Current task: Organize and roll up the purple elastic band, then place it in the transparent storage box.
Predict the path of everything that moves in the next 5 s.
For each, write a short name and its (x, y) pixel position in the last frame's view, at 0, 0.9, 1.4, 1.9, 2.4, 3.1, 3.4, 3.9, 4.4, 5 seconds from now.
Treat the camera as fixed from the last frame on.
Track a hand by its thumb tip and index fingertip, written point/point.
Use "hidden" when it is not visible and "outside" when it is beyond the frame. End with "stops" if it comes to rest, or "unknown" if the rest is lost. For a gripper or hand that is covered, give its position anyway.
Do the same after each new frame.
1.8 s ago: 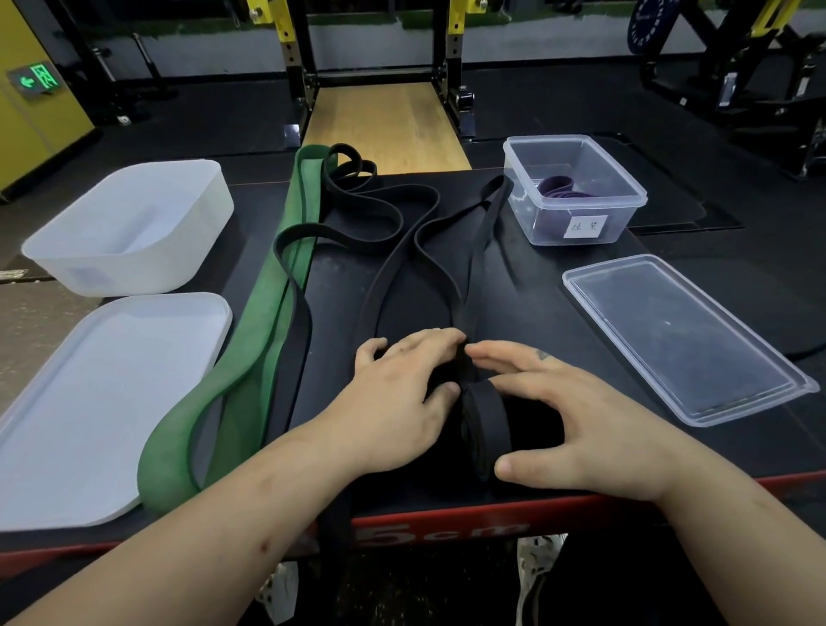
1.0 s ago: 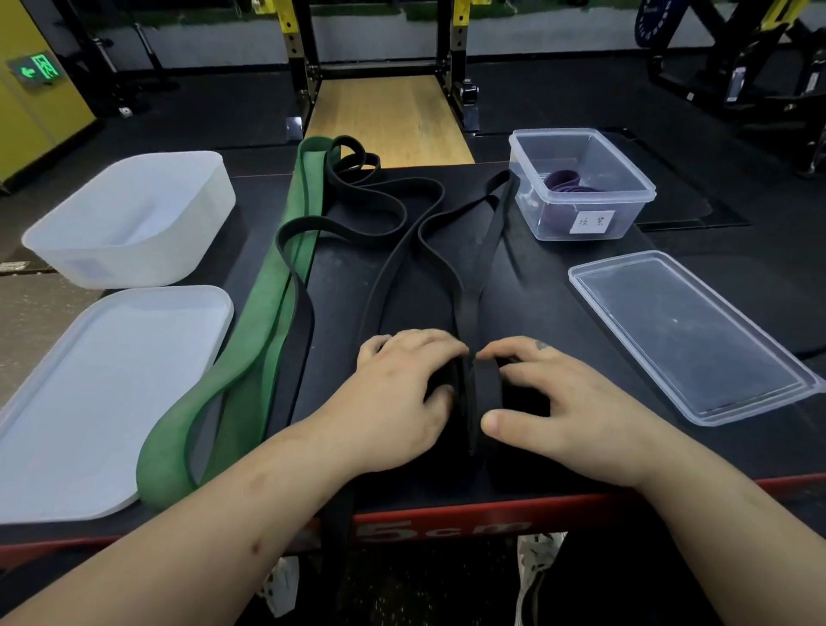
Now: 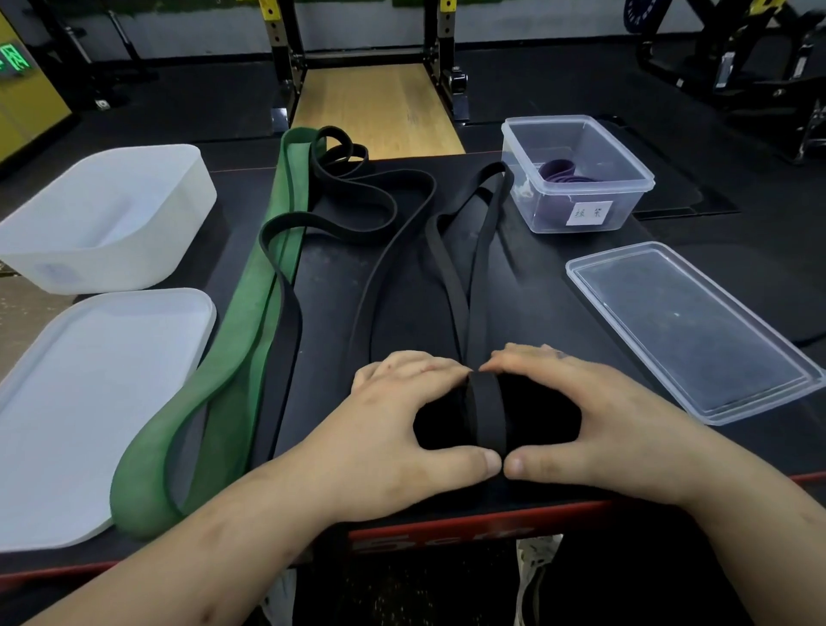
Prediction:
right hand: (508, 491)/(479, 367) (502, 460)/(471, 374) (513, 488)/(475, 363) (504, 489)/(477, 354) (504, 462)/(469, 353) (502, 499)/(475, 367) (503, 475)/(479, 369) (519, 467)/(479, 354) (510, 504)/(470, 359) (505, 463)/(466, 373)

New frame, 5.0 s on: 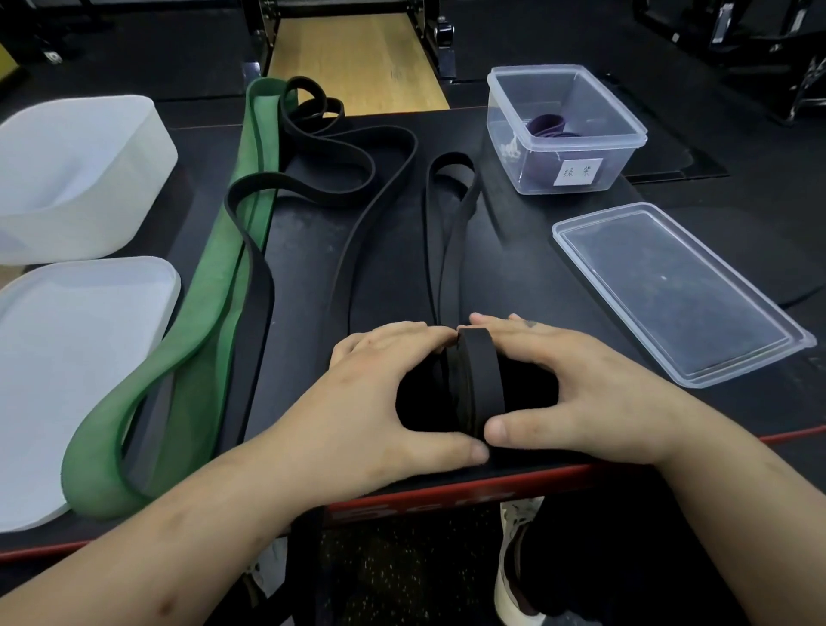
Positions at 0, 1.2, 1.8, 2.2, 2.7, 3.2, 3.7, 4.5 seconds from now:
black elastic band: (478, 377) (467, 367) (472, 369) (462, 365) (465, 368) (461, 368) (456, 363) (462, 370)
left hand: (491, 469)/(487, 335) (488, 421)/(466, 323) (492, 434)/(479, 346) (487, 427)/(471, 322) (495, 449)/(496, 335) (482, 431)/(462, 325) (481, 449)/(457, 300) (477, 436)/(455, 332)
right hand: (483, 433)/(444, 341) (480, 464)/(447, 318) (479, 424)/(443, 336) unknown

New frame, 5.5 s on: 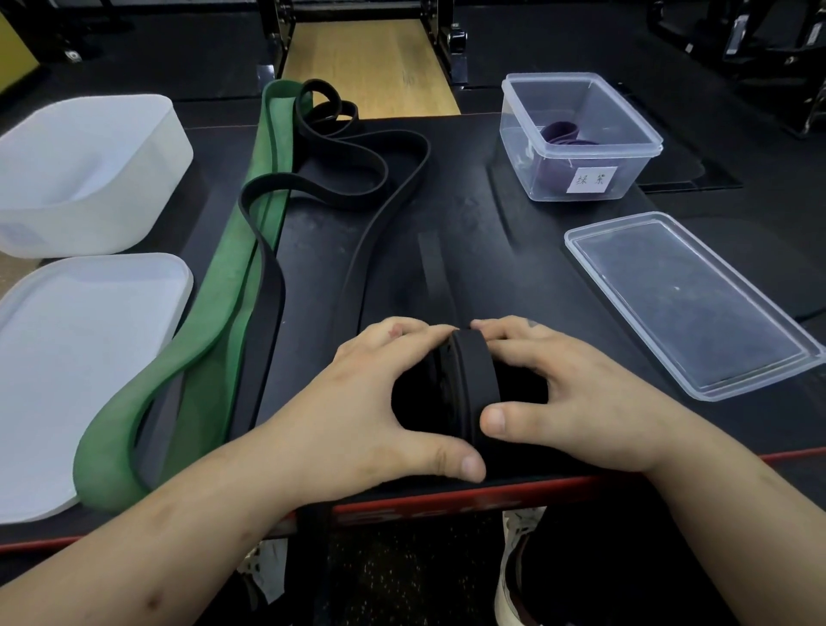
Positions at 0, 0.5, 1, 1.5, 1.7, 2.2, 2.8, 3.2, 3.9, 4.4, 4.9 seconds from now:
black elastic band: (470, 379) (469, 373) (473, 382) (480, 387) (481, 386) (482, 382) (480, 376) (476, 376) (479, 360) (467, 340) (462, 317)
left hand: (496, 486)/(497, 335) (489, 453)/(474, 328) (486, 443)/(488, 350) (506, 473)/(479, 338) (507, 469)/(494, 340) (501, 491)/(498, 322) (503, 437)/(492, 344) (501, 478)/(482, 336) (512, 435)/(506, 332) (494, 400)/(475, 301) (469, 381)/(464, 270)
right hand: (484, 425)/(448, 370) (497, 429)/(447, 328) (485, 501)/(442, 355) (483, 469)/(450, 354) (486, 468)/(450, 354) (489, 428)/(452, 380) (501, 497)/(453, 338) (483, 425)/(448, 366) (497, 410)/(456, 313) (462, 311)/(442, 322) (472, 333)/(449, 274)

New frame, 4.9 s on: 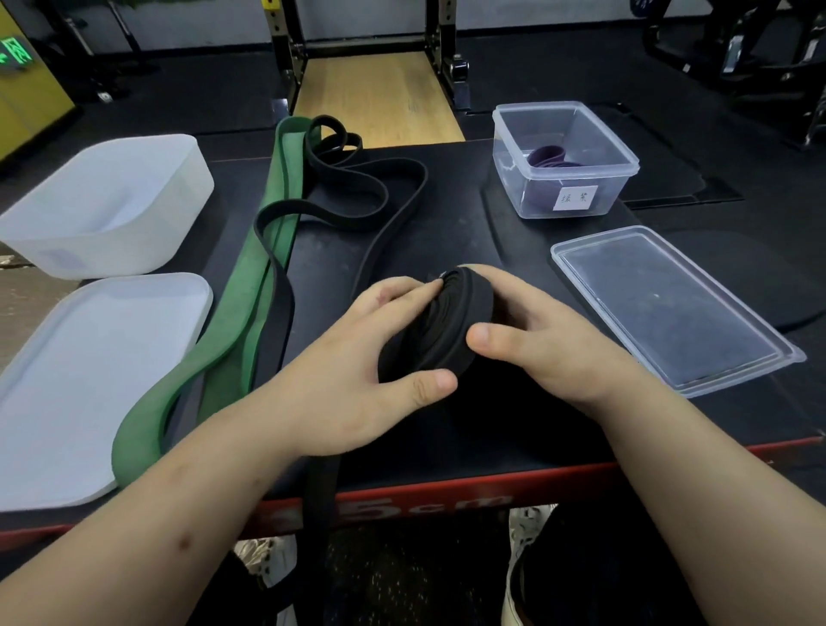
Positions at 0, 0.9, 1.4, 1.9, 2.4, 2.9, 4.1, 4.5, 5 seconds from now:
black elastic band: (448, 323) (459, 386) (460, 386) (458, 389) (455, 390) (445, 372) (80, 185) (102, 219) (157, 231)
left hand: (453, 378)/(449, 281) (455, 454)/(457, 334) (456, 437)/(448, 342) (457, 447)/(454, 342) (456, 449)/(452, 343) (444, 429)/(443, 324) (58, 208)/(48, 196) (59, 221)/(72, 240) (101, 225)/(87, 203)
right hand: (455, 336)/(438, 286) (485, 452)/(454, 314) (464, 451)/(451, 320) (459, 462)/(448, 322) (457, 460)/(447, 325) (446, 444)/(439, 323) (50, 210)/(108, 178) (84, 237)/(135, 216) (144, 238)/(184, 222)

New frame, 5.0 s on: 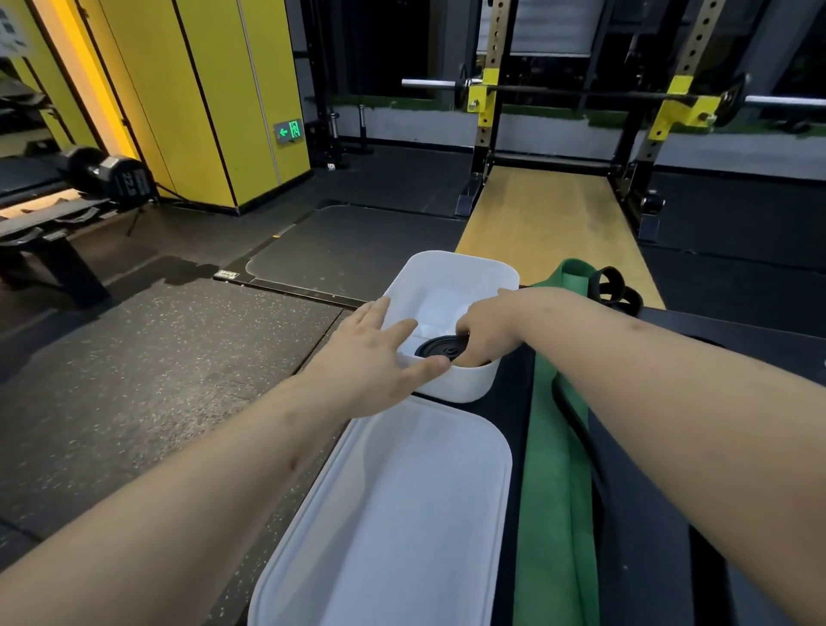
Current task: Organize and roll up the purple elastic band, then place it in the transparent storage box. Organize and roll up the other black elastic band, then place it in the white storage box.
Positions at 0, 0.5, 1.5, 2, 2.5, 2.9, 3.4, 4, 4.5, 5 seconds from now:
black elastic band: (443, 348) (462, 353) (481, 354) (492, 355) stops
black elastic band: (589, 432) (589, 432) (589, 432) (589, 432) (606, 443) (601, 442) (595, 447) (600, 469) (632, 454) (643, 420)
left hand: (444, 359)/(413, 318) (451, 358)/(423, 322) (588, 435)/(545, 387) outside/(718, 571) (638, 619)/(642, 603) (635, 609)/(645, 587) (638, 590)/(647, 569) outside/(735, 582) outside outside
right hand: (446, 362)/(466, 346) (465, 360)/(491, 357) (651, 429)/(628, 353) outside/(779, 569) outside outside outside outside outside/(799, 597) outside/(791, 433)

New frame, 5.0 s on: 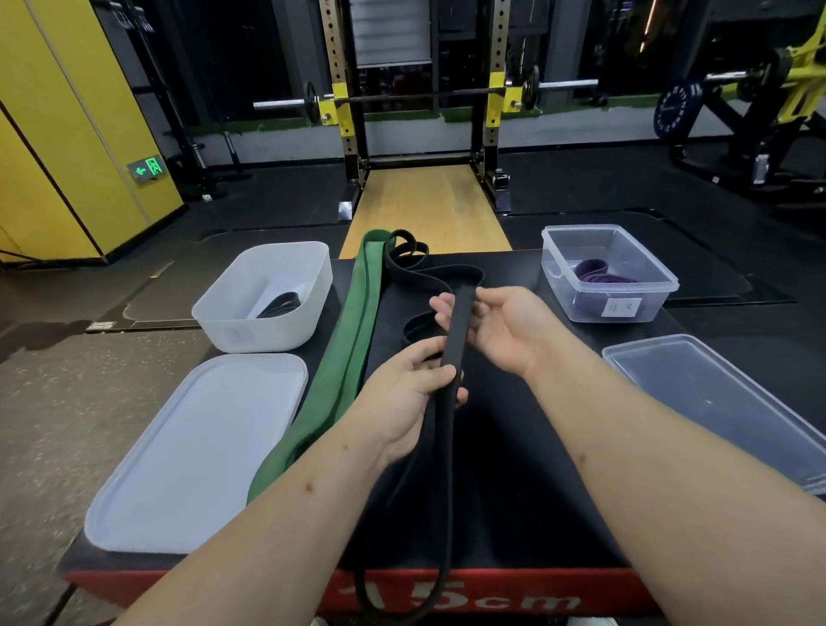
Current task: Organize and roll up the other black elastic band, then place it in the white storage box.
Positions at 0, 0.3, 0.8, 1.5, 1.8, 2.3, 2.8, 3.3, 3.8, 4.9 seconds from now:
black elastic band: (456, 339) (460, 308) (458, 318) (474, 319) (496, 326) (489, 345) (489, 346) (476, 341) (471, 353) (488, 432)
left hand: (453, 374)/(463, 347) (456, 345)/(465, 326) (453, 342)/(453, 333) (467, 321)/(483, 318) (476, 321)/(500, 328) (479, 394)/(491, 381) (492, 371)/(490, 371) (474, 358)/(476, 340) (470, 360)/(475, 348) (469, 527)/(482, 552)
right hand: (475, 294)/(449, 299) (474, 245)/(463, 222) (469, 286)/(468, 275) (483, 368)/(478, 381) (495, 382)/(484, 390) (524, 377)/(497, 377) (500, 395)/(486, 367) (525, 453)/(503, 450) (522, 496)/(524, 482) (491, 526)/(478, 547)

